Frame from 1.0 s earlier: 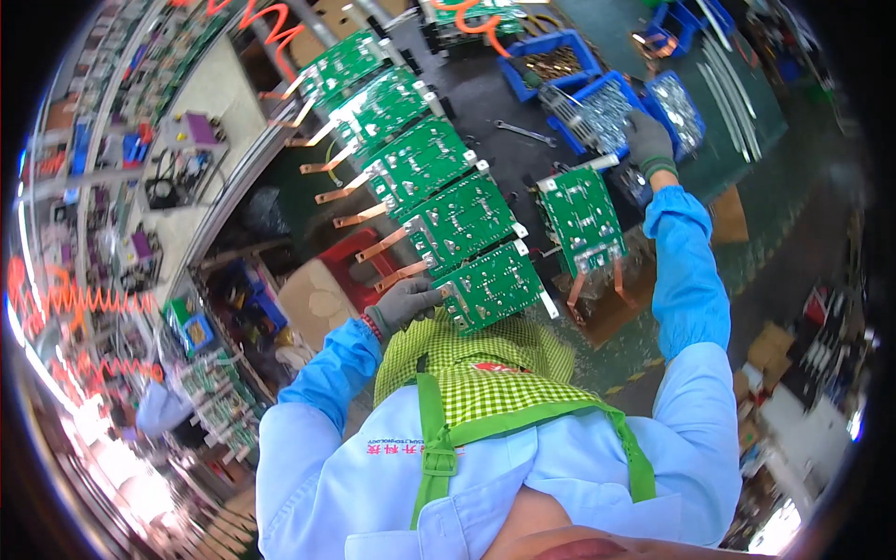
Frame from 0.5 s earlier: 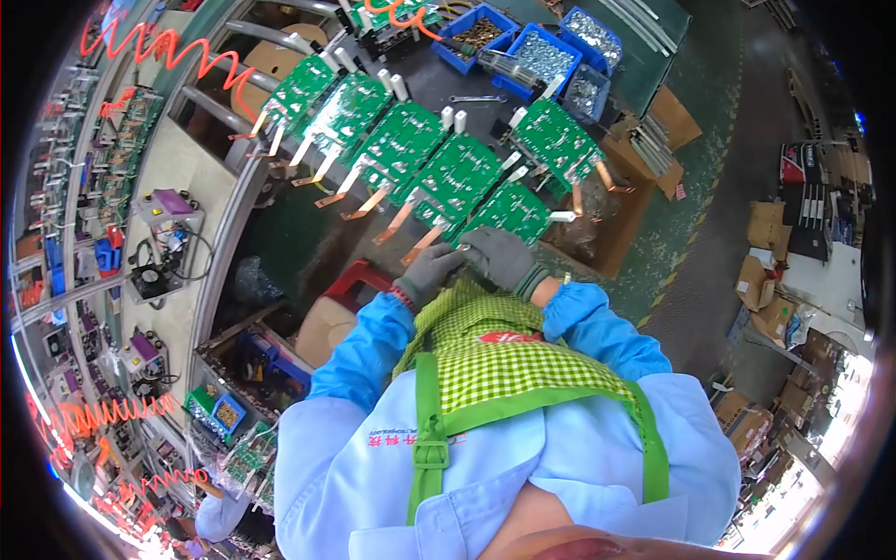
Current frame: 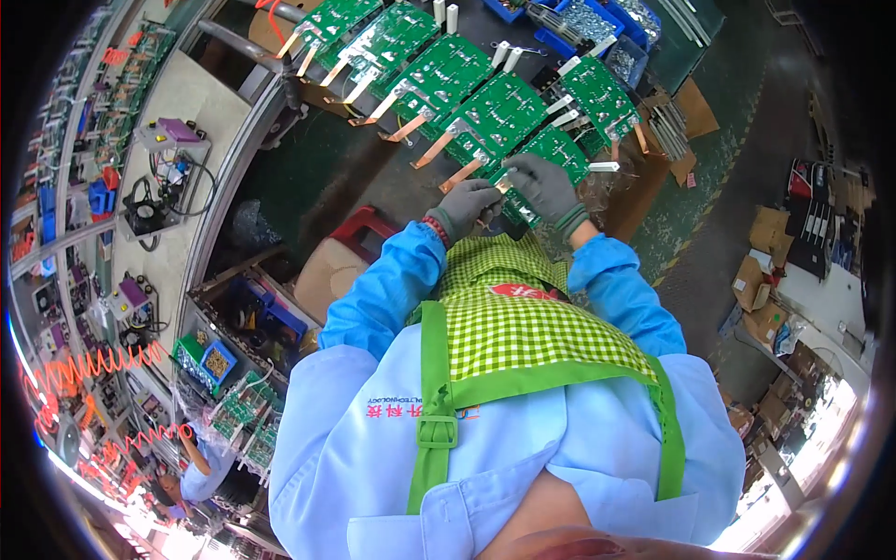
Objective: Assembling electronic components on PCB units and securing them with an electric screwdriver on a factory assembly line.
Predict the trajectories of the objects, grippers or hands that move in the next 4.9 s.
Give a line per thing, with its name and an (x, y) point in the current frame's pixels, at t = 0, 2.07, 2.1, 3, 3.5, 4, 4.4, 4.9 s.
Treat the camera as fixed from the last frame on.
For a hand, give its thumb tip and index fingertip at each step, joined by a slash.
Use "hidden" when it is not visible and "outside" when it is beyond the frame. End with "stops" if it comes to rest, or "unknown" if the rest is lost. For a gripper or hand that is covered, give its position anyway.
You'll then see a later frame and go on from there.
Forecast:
left hand: (500, 194)/(502, 202) (504, 195)/(513, 196) (505, 194)/(514, 196) (495, 196)/(499, 201) (484, 205)/(488, 212) (478, 211)/(482, 217) (475, 211)/(480, 216) (463, 222)/(466, 218)
right hand: (511, 180)/(510, 165) (508, 181)/(515, 174) (509, 179)/(516, 172) (503, 194)/(512, 185) (658, 57)/(655, 50) (625, 76)/(613, 69) stops

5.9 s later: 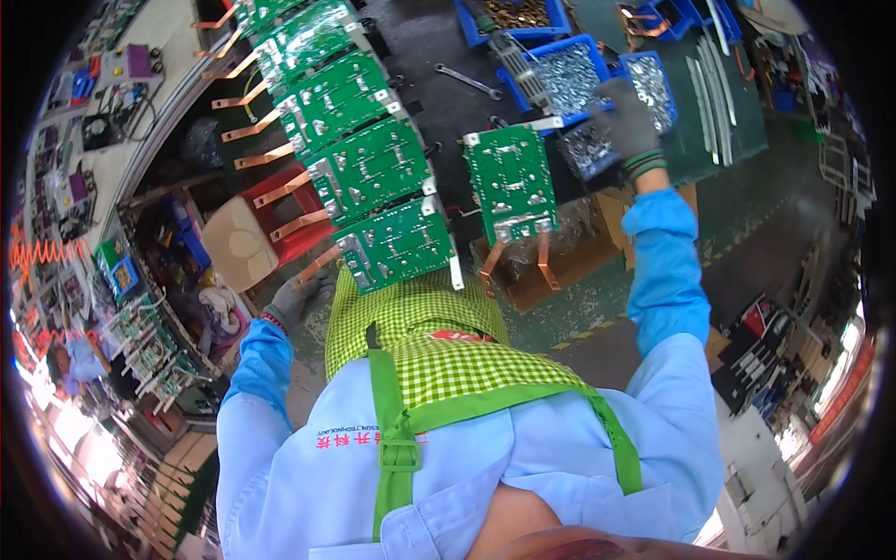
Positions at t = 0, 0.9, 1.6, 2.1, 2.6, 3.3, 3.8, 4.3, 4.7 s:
bent copper strip: hidden (621, 10) (377, 336) (366, 317) (367, 294) (365, 295) (363, 284) hidden hidden
left hand: (317, 279)/(322, 272) (336, 291)/(341, 292) (376, 265)/(383, 270) (380, 255)/(387, 259) (373, 274)/(388, 266) (373, 273)/(383, 274) (380, 274)/(378, 281) (366, 275)/(361, 285) (361, 282)/(361, 286)
right hand: (594, 104)/(600, 92) (633, 33)/(635, 28) (394, 373)/(398, 360) (379, 344)/(382, 333) (365, 329)/(367, 320) (361, 326)/(365, 317) (401, 319)/(413, 302) (597, 157)/(600, 144) (586, 144)/(586, 134)

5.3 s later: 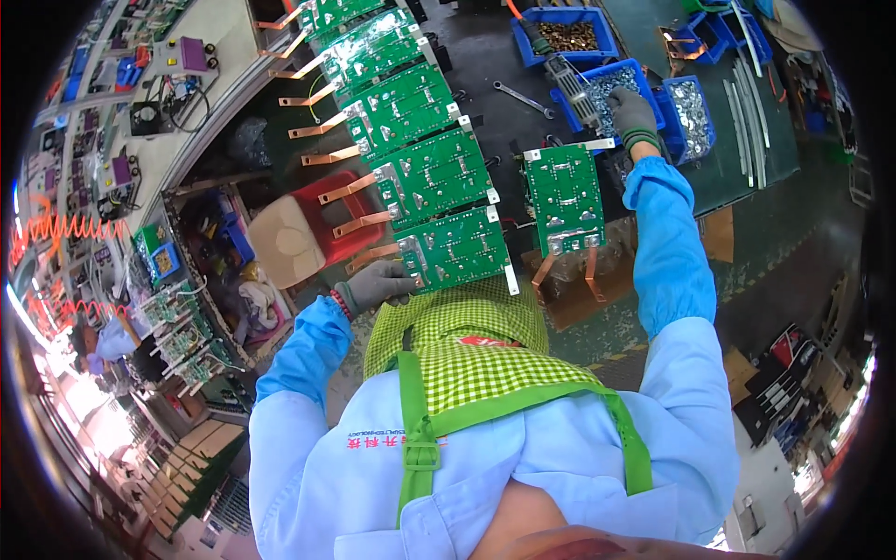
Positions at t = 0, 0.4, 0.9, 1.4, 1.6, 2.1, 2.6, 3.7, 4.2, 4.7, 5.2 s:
left hand: (416, 284)/(418, 286) (420, 283)/(419, 287) (422, 283)/(422, 287) (429, 278)/(430, 281) (431, 277)/(432, 281) (433, 278)/(434, 280) (436, 276)/(437, 281) (430, 282)/(429, 282) (430, 273)/(435, 275) stops
right hand: (609, 102)/(611, 97) (612, 101)/(613, 95) (511, 277)/(518, 259) (430, 274)/(435, 265) (431, 275)/(435, 264) (432, 285)/(433, 275) (431, 281)/(432, 272) (433, 279)/(438, 271) (430, 274)/(440, 270) stops

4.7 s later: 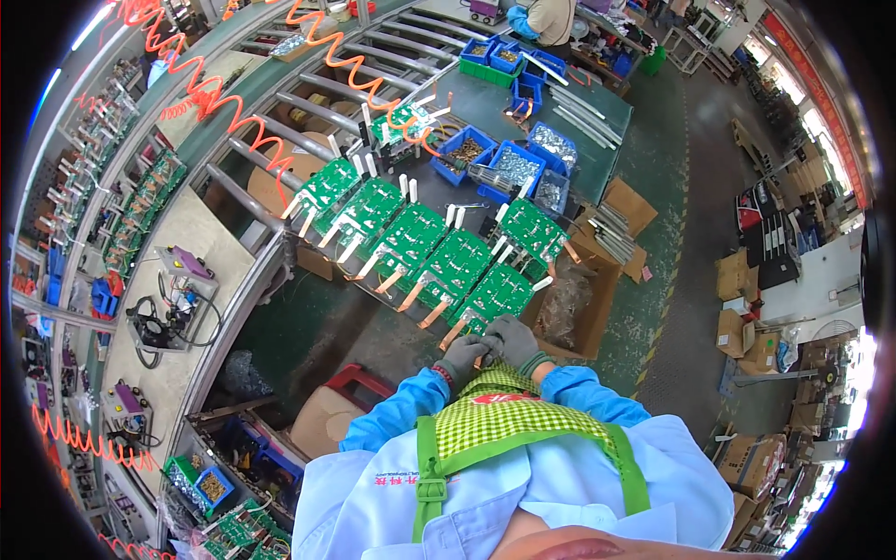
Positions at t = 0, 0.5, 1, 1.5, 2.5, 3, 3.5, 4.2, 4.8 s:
grey electric screwdriver: (490, 178) (490, 178) (490, 178) (490, 178) (484, 184) (481, 179) (498, 29) (278, 103) (279, 112)
silver wrench: (472, 206) (472, 206) (472, 206) (472, 206) hidden hidden (257, 142) (279, 206) (281, 225)
left hand: (487, 345)/(492, 345) (488, 346)/(492, 346) (486, 346)/(490, 348) (411, 292)/(425, 285) (464, 229)/(463, 230) (456, 167)/(459, 166) (260, 145)/(293, 143) (287, 216)/(296, 211) (305, 210)/(316, 209)
right hand: (489, 336)/(491, 330) (490, 338)/(495, 329) (490, 345)/(495, 334) (548, 277)/(550, 272) (488, 183)/(492, 173) (489, 176)/(493, 172) (490, 41)/(488, 36) (277, 96)/(291, 77) (275, 113)/(287, 94)

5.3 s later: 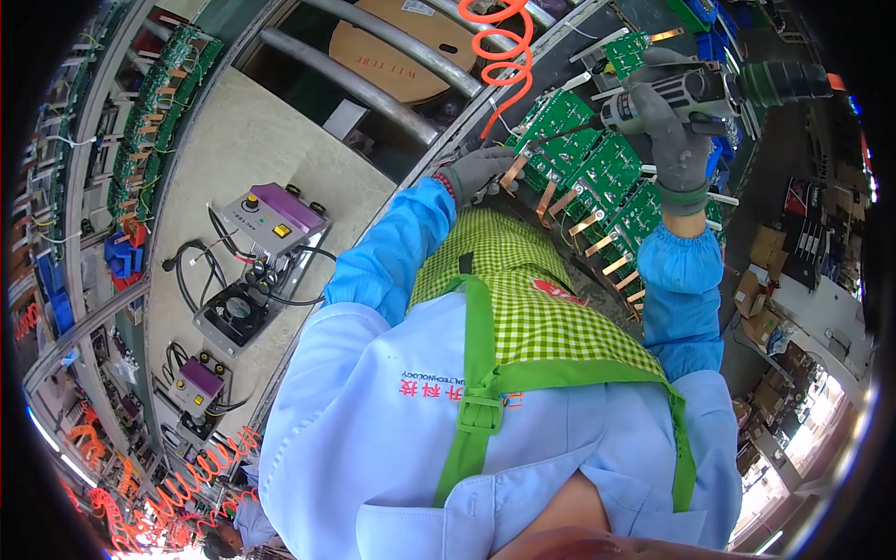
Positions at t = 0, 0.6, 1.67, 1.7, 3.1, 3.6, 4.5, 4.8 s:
grey electric screwdriver: (676, 99) (687, 145) (660, 142) (659, 142) (701, 197) (698, 191) (733, 231) (722, 223)
silver wrench: (487, 190) (487, 188) (491, 188) (491, 189) (521, 212) (525, 208) (534, 217) (538, 220)
left hand: (511, 161)/(519, 162) (513, 167)/(522, 166) (519, 160)/(525, 168) (519, 159)/(525, 168) (540, 181)/(551, 184) (543, 179)/(550, 184) (544, 214)/(560, 193) (550, 216)/(568, 197)
right hand: (657, 96)/(653, 61) (671, 128)/(683, 92) (633, 126)/(646, 92) (635, 127)/(647, 95) (679, 172)/(697, 141) (678, 173)/(694, 143) (725, 208)/(738, 177) (715, 205)/(728, 174)

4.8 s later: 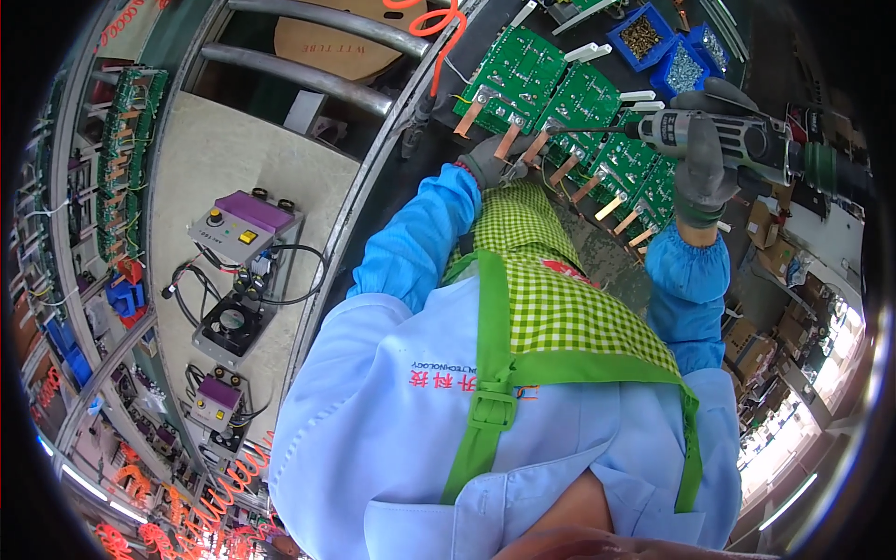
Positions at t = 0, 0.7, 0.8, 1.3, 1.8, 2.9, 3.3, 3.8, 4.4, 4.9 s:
grey electric screwdriver: (717, 139) (711, 135) (711, 133) (723, 141) (737, 186) (732, 170) (749, 181) (746, 217) stops
silver wrench: (514, 171) (515, 169) (515, 170) (509, 164) (539, 189) (545, 184) (530, 177) (562, 203) stops
left hand: (528, 165)/(544, 141) (535, 147)/(545, 141) (531, 146)/(542, 141) (527, 154)/(537, 144) (547, 185)/(563, 165) (566, 157)/(569, 159) (550, 170)/(553, 155) (583, 176)/(585, 180) (585, 173)/(588, 180) (586, 175)/(591, 172)
right hand: (706, 121)/(715, 83) (690, 118)/(700, 86) (692, 115)/(703, 84) (717, 130)/(730, 99) (731, 169)/(744, 138) (718, 155)/(721, 136) (742, 166)/(749, 133) (735, 200)/(749, 164) stops

